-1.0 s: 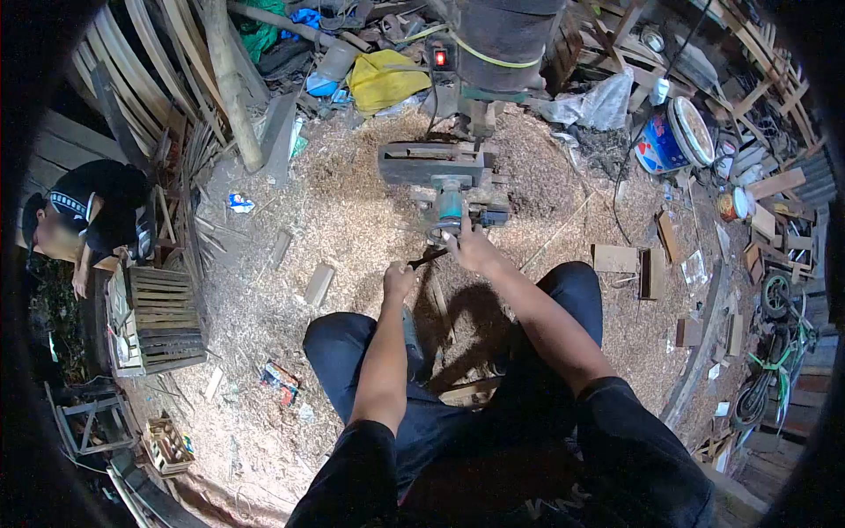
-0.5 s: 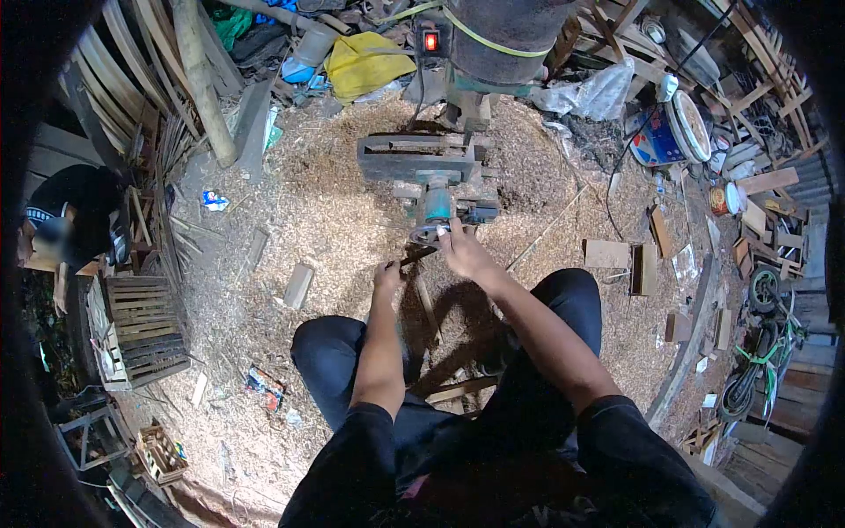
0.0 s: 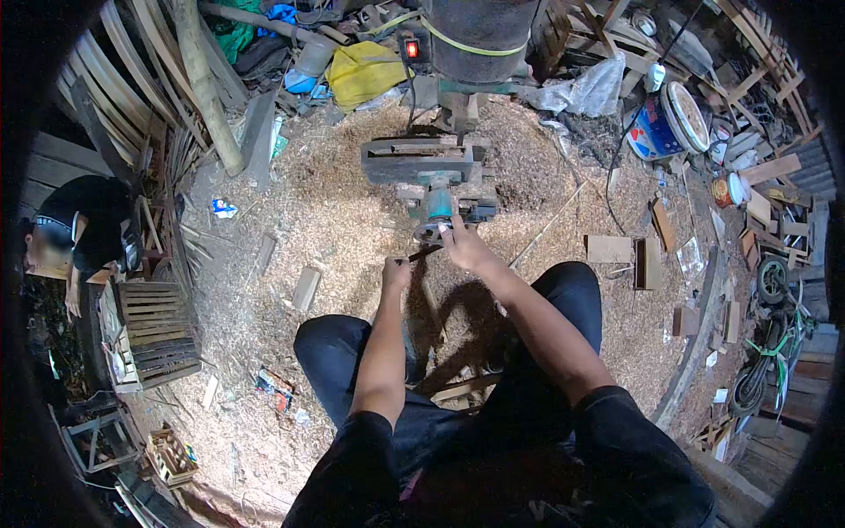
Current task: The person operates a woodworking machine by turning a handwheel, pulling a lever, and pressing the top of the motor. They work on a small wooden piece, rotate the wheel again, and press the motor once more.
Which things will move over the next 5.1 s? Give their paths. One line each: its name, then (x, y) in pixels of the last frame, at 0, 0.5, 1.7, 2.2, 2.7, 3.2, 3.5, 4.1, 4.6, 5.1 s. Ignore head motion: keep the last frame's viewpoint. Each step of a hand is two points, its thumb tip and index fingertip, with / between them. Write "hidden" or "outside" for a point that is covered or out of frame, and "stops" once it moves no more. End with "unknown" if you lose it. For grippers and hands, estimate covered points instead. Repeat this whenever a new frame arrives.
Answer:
long feed lever with black grip: hidden (536, 7) outside (569, 81) (561, 102) (554, 11) stops
dark cylindrical machine motor: (478, 32) (478, 32) (488, 2) (485, 12) stops
left hand: (405, 259)/(403, 266) (404, 138)/(384, 126) outside (517, 74)/(481, 23) (456, 115)/(431, 82) (431, 168)/(415, 147) (406, 210)/(398, 200) (406, 254)/(393, 255) (419, 255)/(414, 259) (433, 72)/(393, 44)
right hand: (443, 229)/(455, 216) (514, 125)/(508, 139) outside (641, 48)/(606, 70) (638, 106)/(617, 132) (672, 75)/(637, 41) (505, 197)/(503, 189) (442, 251)/(460, 226) (449, 253)/(468, 227) (542, 78)/(534, 80)

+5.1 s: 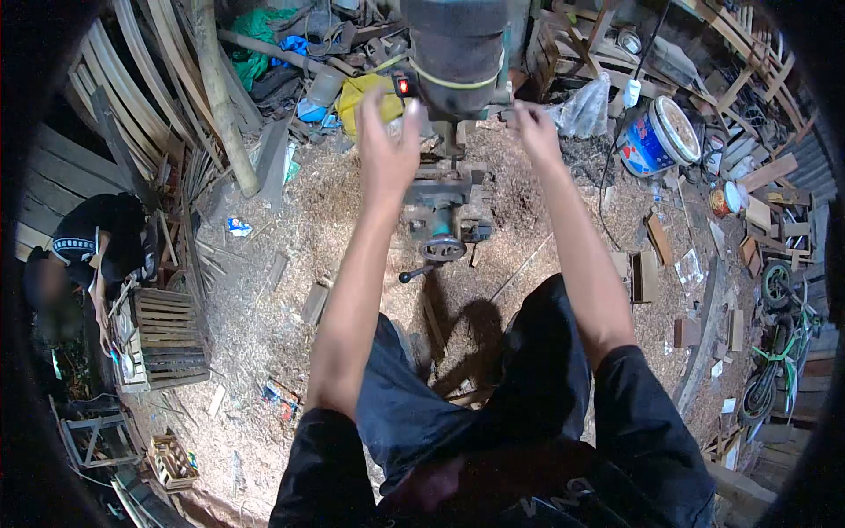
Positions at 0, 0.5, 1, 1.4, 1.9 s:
long feed lever with black grip: (512, 40) (512, 40) (530, 27) (538, 58) (536, 136)
dark cylindrical machine motor: (457, 53) (467, 23) (466, 41) (464, 46) (466, 61)
left hand: (415, 107)/(385, 85) (483, 13)/outside (478, 35)/outside (463, 88)/(435, 45) (445, 168)/(428, 138)
right hand: (517, 105)/(512, 107) outside outside (577, 3)/(546, 19) (575, 113)/(553, 131)

